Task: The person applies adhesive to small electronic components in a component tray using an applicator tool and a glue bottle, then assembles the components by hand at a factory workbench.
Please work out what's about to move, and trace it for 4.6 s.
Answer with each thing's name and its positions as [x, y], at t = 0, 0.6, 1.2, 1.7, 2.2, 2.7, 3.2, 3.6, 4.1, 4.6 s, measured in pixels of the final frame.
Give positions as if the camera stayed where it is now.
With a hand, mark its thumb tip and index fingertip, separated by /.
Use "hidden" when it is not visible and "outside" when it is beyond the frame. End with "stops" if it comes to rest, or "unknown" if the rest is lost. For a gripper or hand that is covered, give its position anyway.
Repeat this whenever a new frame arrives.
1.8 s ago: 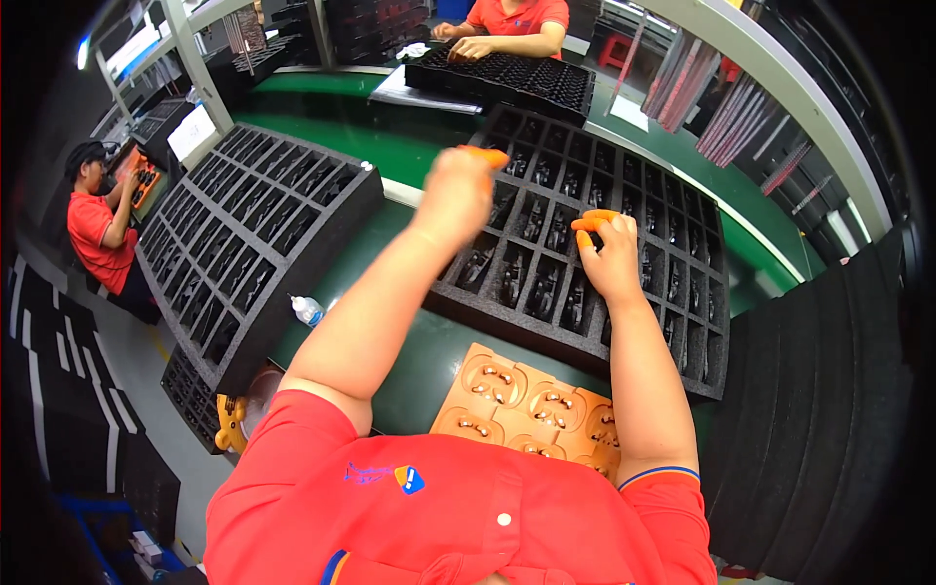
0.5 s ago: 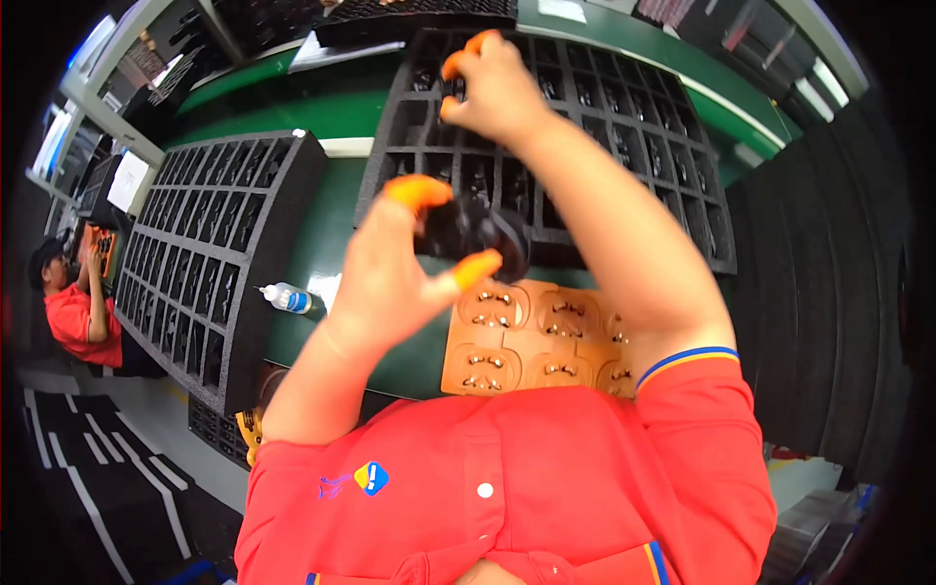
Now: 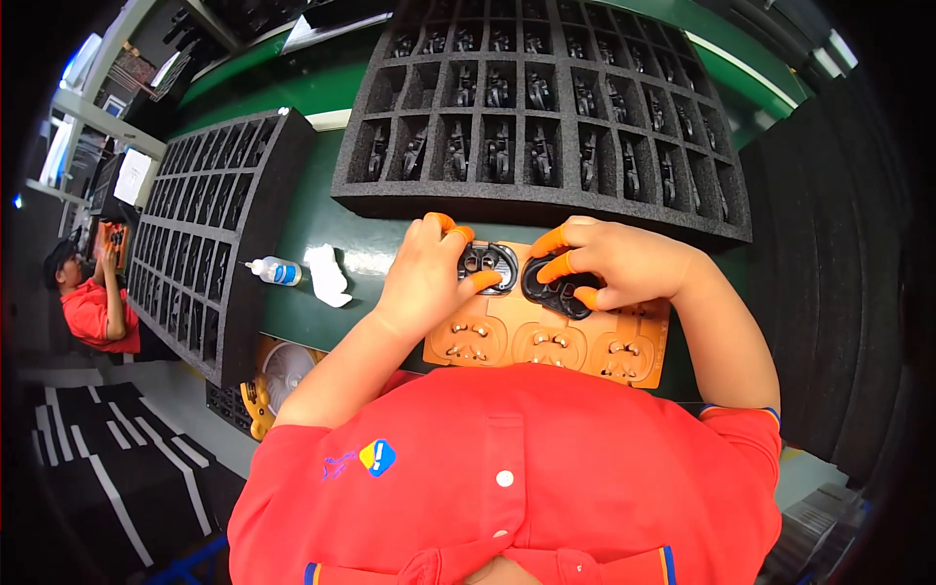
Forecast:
black oval plastic housing: [414, 152] [414, 152] [424, 147] [694, 245] [683, 280] [652, 285] [628, 290] stops
black oval plastic housing: [376, 152] [376, 152] [388, 149] [382, 149] [373, 145] [375, 143] [459, 319] [470, 342] [474, 339] [465, 336]
left hand: [483, 278]/[468, 233] [360, 167]/[360, 140] [385, 176]/[388, 142] [366, 164]/[384, 127] [365, 152]/[380, 125] [358, 166]/[374, 134] [434, 335]/[464, 304] [454, 356]/[487, 324] [462, 350]/[492, 317] [453, 178]/[455, 125]
right hand: [591, 296]/[546, 279] [506, 227]/[482, 203] [420, 164]/[430, 134] [705, 278]/[701, 206] [704, 294]/[688, 250] [650, 294]/[655, 254] [635, 305]/[628, 279] [637, 307]/[629, 269] [639, 288]/[633, 255] [499, 170]/[499, 137]

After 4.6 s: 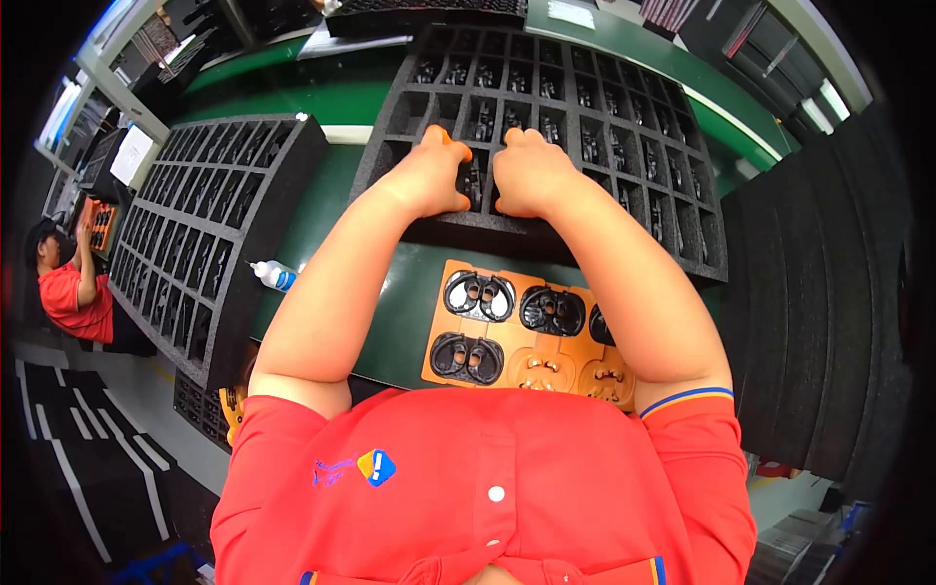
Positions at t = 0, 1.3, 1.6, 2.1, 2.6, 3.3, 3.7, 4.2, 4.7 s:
black oval plastic housing: [472, 178] [542, 370] stops
black oval plastic housing: [507, 187] [602, 378] stops
glue bottle with blue label: [276, 275] [276, 275] [276, 275] [276, 275] [276, 275] [534, 286] [560, 268] [550, 292] [558, 291]
left hand: [458, 205]/[464, 154] [540, 382]/[538, 346] [537, 385]/[554, 354] [494, 358]/[488, 285] [295, 295]/[240, 286] [450, 326]/[414, 254] [468, 338]/[457, 279] [472, 345]/[465, 291] [469, 345]/[462, 289]
right hand: [503, 201]/[504, 171] [606, 396]/[595, 372] [612, 375]/[612, 344] [560, 374]/[570, 310] [577, 362]/[597, 293] [488, 316]/[499, 234] [562, 277]/[576, 238] [525, 311]/[562, 263] [527, 309]/[560, 264]

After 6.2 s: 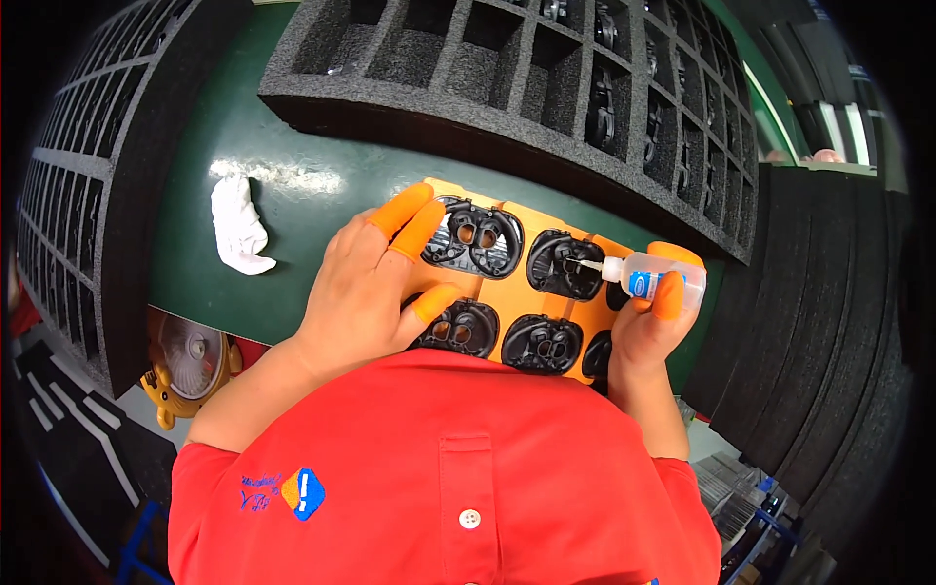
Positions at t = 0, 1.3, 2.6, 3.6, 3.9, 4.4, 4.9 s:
glue bottle with blue label: [657, 279] [712, 304] [701, 318] [673, 306] [648, 313] [636, 315] [620, 306]
left hand: [443, 291]/[433, 224] [426, 342]/[398, 251] [429, 336]/[393, 244] [425, 333]/[391, 244] [436, 335]/[398, 244] [434, 332]/[406, 248] [437, 334]/[404, 251]
right hand: [675, 281]/[660, 254] [730, 303]/[703, 281] [719, 311]/[696, 300] [688, 301]/[679, 290] [661, 323]/[660, 281] [626, 325]/[647, 286] [597, 316]/[631, 280]

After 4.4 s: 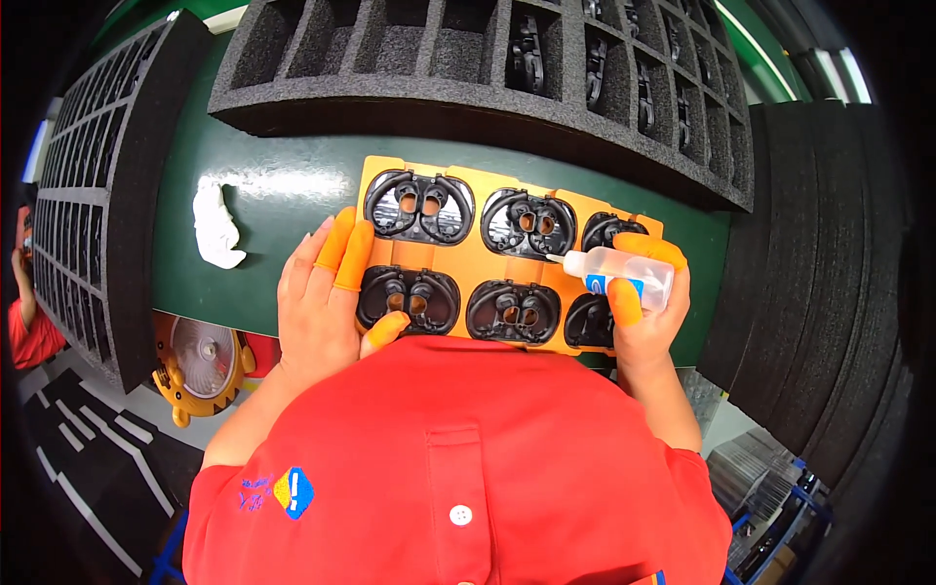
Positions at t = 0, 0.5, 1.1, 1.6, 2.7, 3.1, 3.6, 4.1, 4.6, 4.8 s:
glue bottle with blue label: [623, 276] [601, 267] [535, 251] [523, 255] [534, 290] [535, 288] [614, 301] [639, 306] [682, 319] [682, 319]
left hand: [403, 310]/[362, 228] [406, 311]/[361, 231] [416, 315]/[386, 242] [417, 315]/[390, 244] [413, 324]/[384, 253] [410, 326]/[383, 265] [410, 320]/[380, 233] [412, 318]/[375, 232] stops
right hand: [605, 285]/[629, 241] [572, 278]/[608, 236] [499, 275]/[536, 215] [485, 278]/[520, 214] [511, 305]/[527, 251] [515, 292]/[540, 246] [621, 298]/[618, 271] [651, 303]/[643, 270] [705, 314]/[676, 306] [708, 308]/[674, 311]

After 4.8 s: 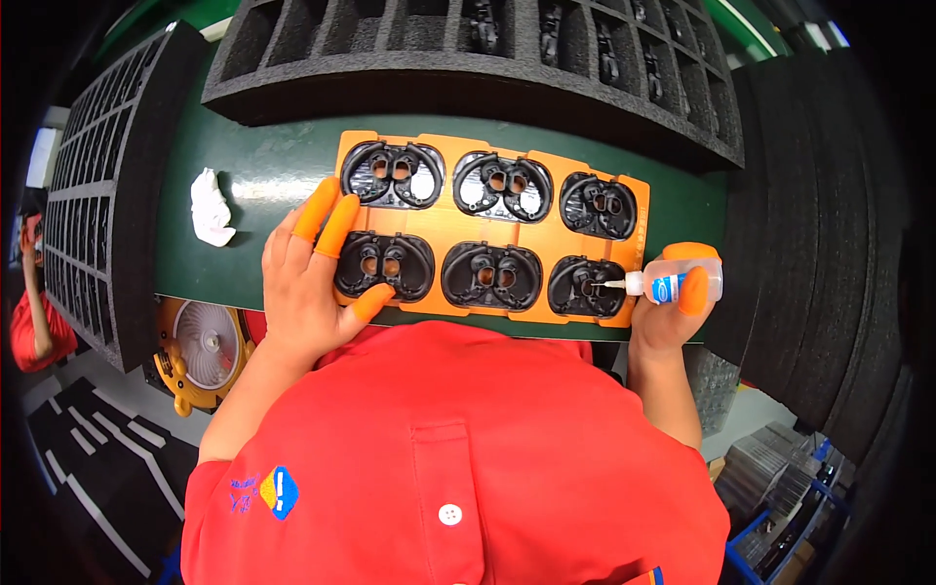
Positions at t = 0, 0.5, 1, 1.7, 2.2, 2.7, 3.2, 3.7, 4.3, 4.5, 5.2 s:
glue bottle with blue label: [679, 281] [671, 283] [684, 291] [656, 304] [651, 302] [591, 306] [572, 309] [555, 311] [491, 301] [469, 299] [336, 292]
left hand: [386, 285]/[351, 200] [383, 280]/[349, 200] [378, 278]/[345, 198] [376, 274]/[343, 196] [375, 274]/[345, 197] [365, 270]/[351, 199] [348, 266]/[357, 203] [352, 269]/[356, 204] [354, 280]/[356, 208] [358, 279]/[357, 209] [366, 330]/[358, 226]
right hand: [704, 266]/[670, 275] [675, 275]/[669, 255] [703, 275]/[687, 266] [659, 297]/[654, 279] [648, 297]/[651, 269] [560, 309]/[589, 274] [542, 316]/[571, 280] [521, 324]/[545, 282] [473, 313]/[479, 258] [438, 319]/[460, 265] [342, 324]/[334, 244]

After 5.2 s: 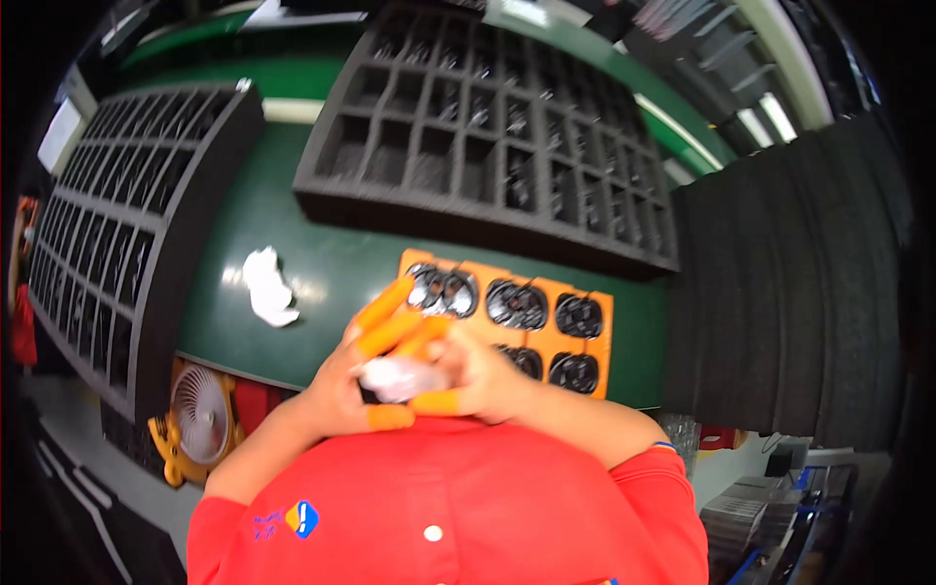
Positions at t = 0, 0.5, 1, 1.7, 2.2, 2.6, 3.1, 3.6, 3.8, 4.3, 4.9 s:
glue bottle with blue label: [401, 377] [201, 282] stops
thin metal applicator stick: hidden hidden [725, 104] [471, 269] [511, 253] [502, 273] [545, 292] [571, 285] [563, 295] [592, 306] [583, 321]
left hand: [412, 411]/[423, 326] [220, 284]/[194, 257] [235, 346]/[187, 327] [402, 396]/[409, 301] [420, 381]/[405, 287] [459, 330]/[460, 267] [466, 350]/[460, 255] [472, 347]/[476, 254] [504, 344]/[522, 284] [513, 350]/[537, 289] [506, 337]/[532, 262]
right hand: [412, 402]/[400, 338] [679, 112]/[692, 106] [716, 131]/[709, 108] [450, 283]/[447, 267] [486, 262]/[485, 252] [478, 287]/[481, 273] [537, 297]/[536, 282] [554, 290]/[553, 278] [549, 301]/[550, 292] [587, 311]/[586, 298] [585, 324]/[581, 311]

